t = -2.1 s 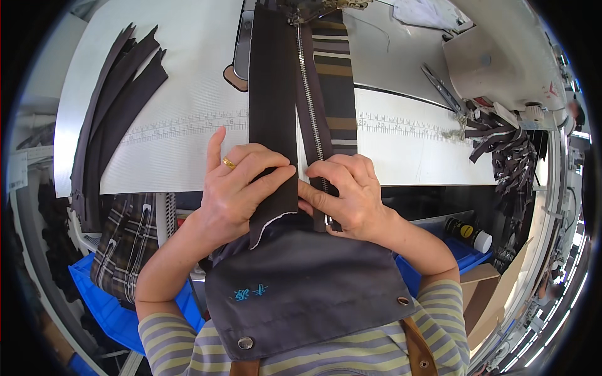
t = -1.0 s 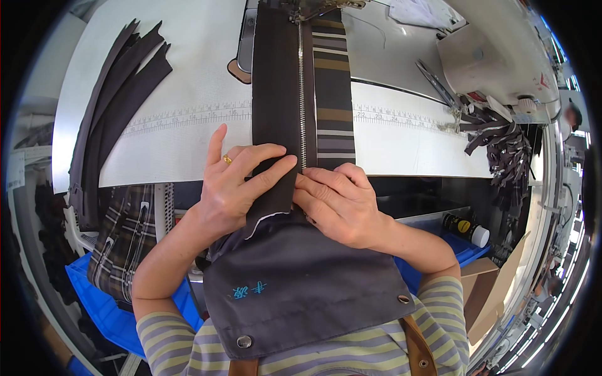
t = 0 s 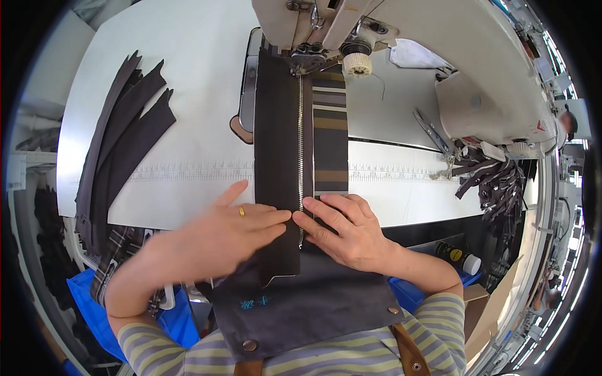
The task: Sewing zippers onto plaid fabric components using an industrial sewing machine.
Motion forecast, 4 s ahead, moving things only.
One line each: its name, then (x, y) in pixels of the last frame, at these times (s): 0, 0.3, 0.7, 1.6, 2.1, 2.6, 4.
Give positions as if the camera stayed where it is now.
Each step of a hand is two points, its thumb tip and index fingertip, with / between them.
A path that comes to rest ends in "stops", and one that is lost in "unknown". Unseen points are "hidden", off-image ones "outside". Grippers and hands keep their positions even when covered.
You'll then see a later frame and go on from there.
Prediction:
plaid fabric panel with zipper: (325, 160) (326, 164) (326, 161) (322, 134) (316, 108) (299, 142) (298, 135)
dark fabric strip: (277, 160) (277, 160) (276, 158) (278, 132) (275, 93) (274, 71) (270, 52)
left hand: (247, 244)/(277, 229) (282, 121)/(284, 94) (291, 133)/(288, 96) (290, 131)/(291, 95) (284, 126)/(292, 92) (282, 118)/(292, 89) (281, 91)/(291, 83)
right hand: (315, 237)/(301, 213) (316, 239)/(299, 222) (315, 242)/(296, 225) (311, 216)/(300, 186) (310, 169)/(298, 139) (312, 130)/(298, 107) (318, 77)/(313, 88)

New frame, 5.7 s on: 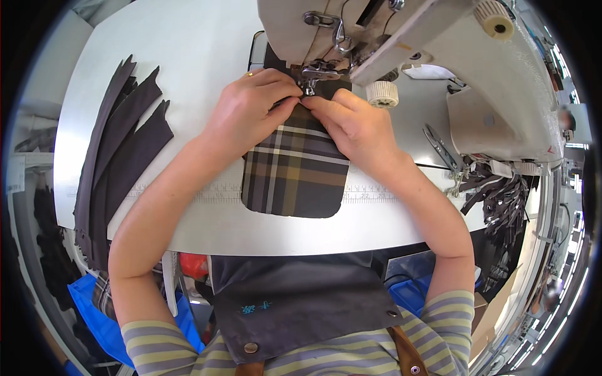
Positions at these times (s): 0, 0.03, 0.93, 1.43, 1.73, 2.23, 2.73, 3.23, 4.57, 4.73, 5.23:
plaid fabric panel with zipper: (297, 155) (297, 155) (276, 120) (282, 159) (279, 159) (279, 156) (297, 151) (296, 152) (297, 137) (296, 139) (291, 126)
left hand: (292, 102)/(294, 92) (292, 100)/(294, 91) (289, 89)/(292, 88) (288, 85)/(290, 83) (290, 90)/(291, 89) (291, 91)/(292, 91) (282, 107)/(295, 99) (279, 105)/(295, 99) (275, 94)/(293, 90) (269, 92)/(287, 88) outside
right hand: (319, 112)/(309, 101) (318, 111)/(310, 100) (283, 173)/(280, 157) (286, 179)/(282, 129) (283, 184)/(276, 126) (286, 185)/(276, 127) (324, 108)/(310, 92) (339, 121)/(310, 103) (334, 114)/(310, 93) (334, 117)/(311, 97) (337, 107)/(321, 93)

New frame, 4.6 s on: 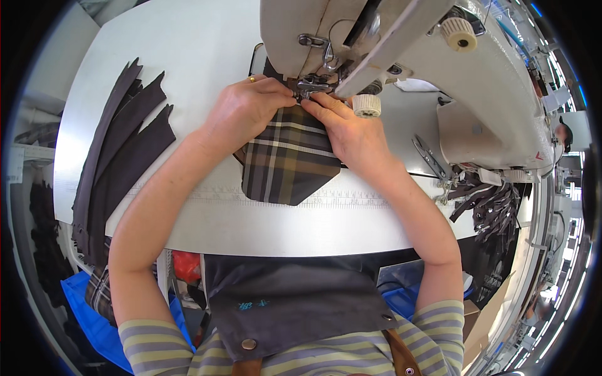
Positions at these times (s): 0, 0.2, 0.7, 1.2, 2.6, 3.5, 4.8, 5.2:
plaid fabric panel with zipper: (292, 146) (291, 147) (287, 135) (182, 80) (284, 191) (280, 186) stops
dark fabric strip: hidden hidden hidden (156, 101) (323, 206) (325, 203) (323, 193) (321, 191)
left hand: (272, 104)/(289, 101) (267, 102)/(284, 98) (289, 5)/outside (109, 93)/(118, 77) (282, 123)/(302, 107) (268, 123)/(281, 97) (285, 135)/(289, 110) (281, 129)/(287, 104)
right hand: (328, 124)/(305, 104) (327, 127)/(306, 108) (331, 117)/(316, 104) (308, 142)/(302, 110) (311, 165)/(313, 160) (307, 161)/(303, 148) (319, 139)/(309, 123) (317, 133)/(309, 117)

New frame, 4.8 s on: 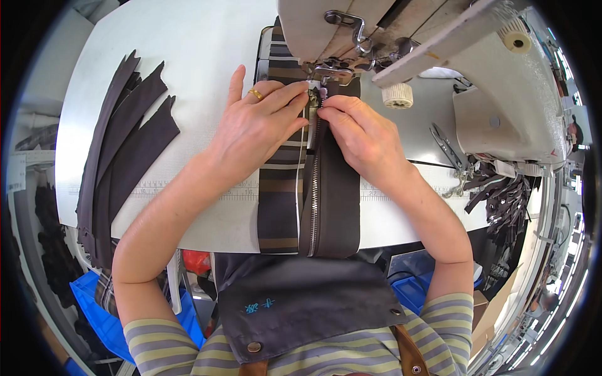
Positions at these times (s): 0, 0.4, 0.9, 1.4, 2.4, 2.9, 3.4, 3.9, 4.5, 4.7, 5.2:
plaid fabric panel with zipper: (296, 174) (293, 173) (294, 176) (298, 175) (302, 181) (298, 178) (270, 177) (269, 157) (261, 153) (259, 156) (259, 165)
dark fabric strip: (339, 183) (337, 182) (339, 185) (340, 186) (339, 189) (338, 191) (298, 194) (284, 175) (287, 170) (286, 172) (287, 177)
left hand: (297, 123)/(301, 97) (293, 116)/(299, 90) (295, 122)/(301, 96) (297, 124)/(304, 97) (291, 160)/(300, 143) (282, 128)/(295, 108) (260, 110)/(270, 95) (209, 115)/(224, 75) (127, 137)/(129, 112) (130, 125)/(130, 118) (54, 154)/(60, 136)
right hand: (334, 127)/(324, 110) (331, 120)/(323, 103) (329, 126)/(324, 112) (328, 127)/(326, 111) (317, 135)/(316, 116) (310, 141)/(311, 118) (281, 133)/(289, 112) (271, 118)/(282, 104) (272, 117)/(285, 105) stops

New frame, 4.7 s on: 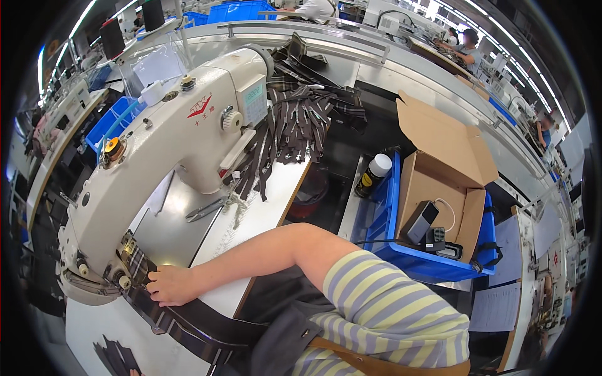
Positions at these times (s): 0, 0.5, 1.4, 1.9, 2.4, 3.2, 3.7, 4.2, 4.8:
plaid fabric panel with zipper: (183, 327) (187, 331) (197, 314) (194, 317) (192, 330) (196, 326) (199, 321) (200, 315) (195, 313)
dark fabric strip: (202, 318) (204, 320) (209, 300) (209, 303) (210, 318) (213, 314) (217, 311) (209, 306) (201, 304)
dark fabric strip: hidden hidden outside (202, 375) (198, 372) outside outside (180, 346) (188, 329)
left hand: (138, 373)/(137, 372) outside outside outside/(193, 372) (212, 375)/(188, 355) outside/(199, 369) outside/(195, 368) (167, 344)/(156, 326) (157, 315)/(156, 295)
right hand: (163, 307)/(159, 297) (164, 307)/(158, 299) (167, 291)/(157, 287) (171, 294)/(159, 292) (170, 307)/(161, 299) (170, 304)/(160, 296) (176, 301)/(164, 295) stops

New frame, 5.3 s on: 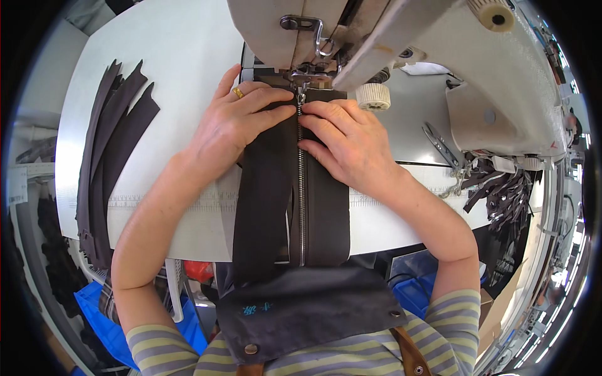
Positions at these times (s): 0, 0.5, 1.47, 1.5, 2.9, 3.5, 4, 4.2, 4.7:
dark fabric strip: (328, 193) (327, 186) (329, 177) stops
left hand: (262, 122)/(287, 108) (252, 130)/(291, 110) (259, 128)/(292, 111) (260, 127)/(292, 111) (255, 134)/(294, 111) (250, 123)/(292, 102) (243, 125)/(293, 102) (237, 126)/(292, 102) (237, 125)/(292, 102)
right hand: (305, 144)/(306, 120) (306, 144)/(306, 122) (322, 114)/(311, 102) (323, 113)/(311, 103) (306, 138)/(312, 93) (307, 133)/(319, 91) unknown

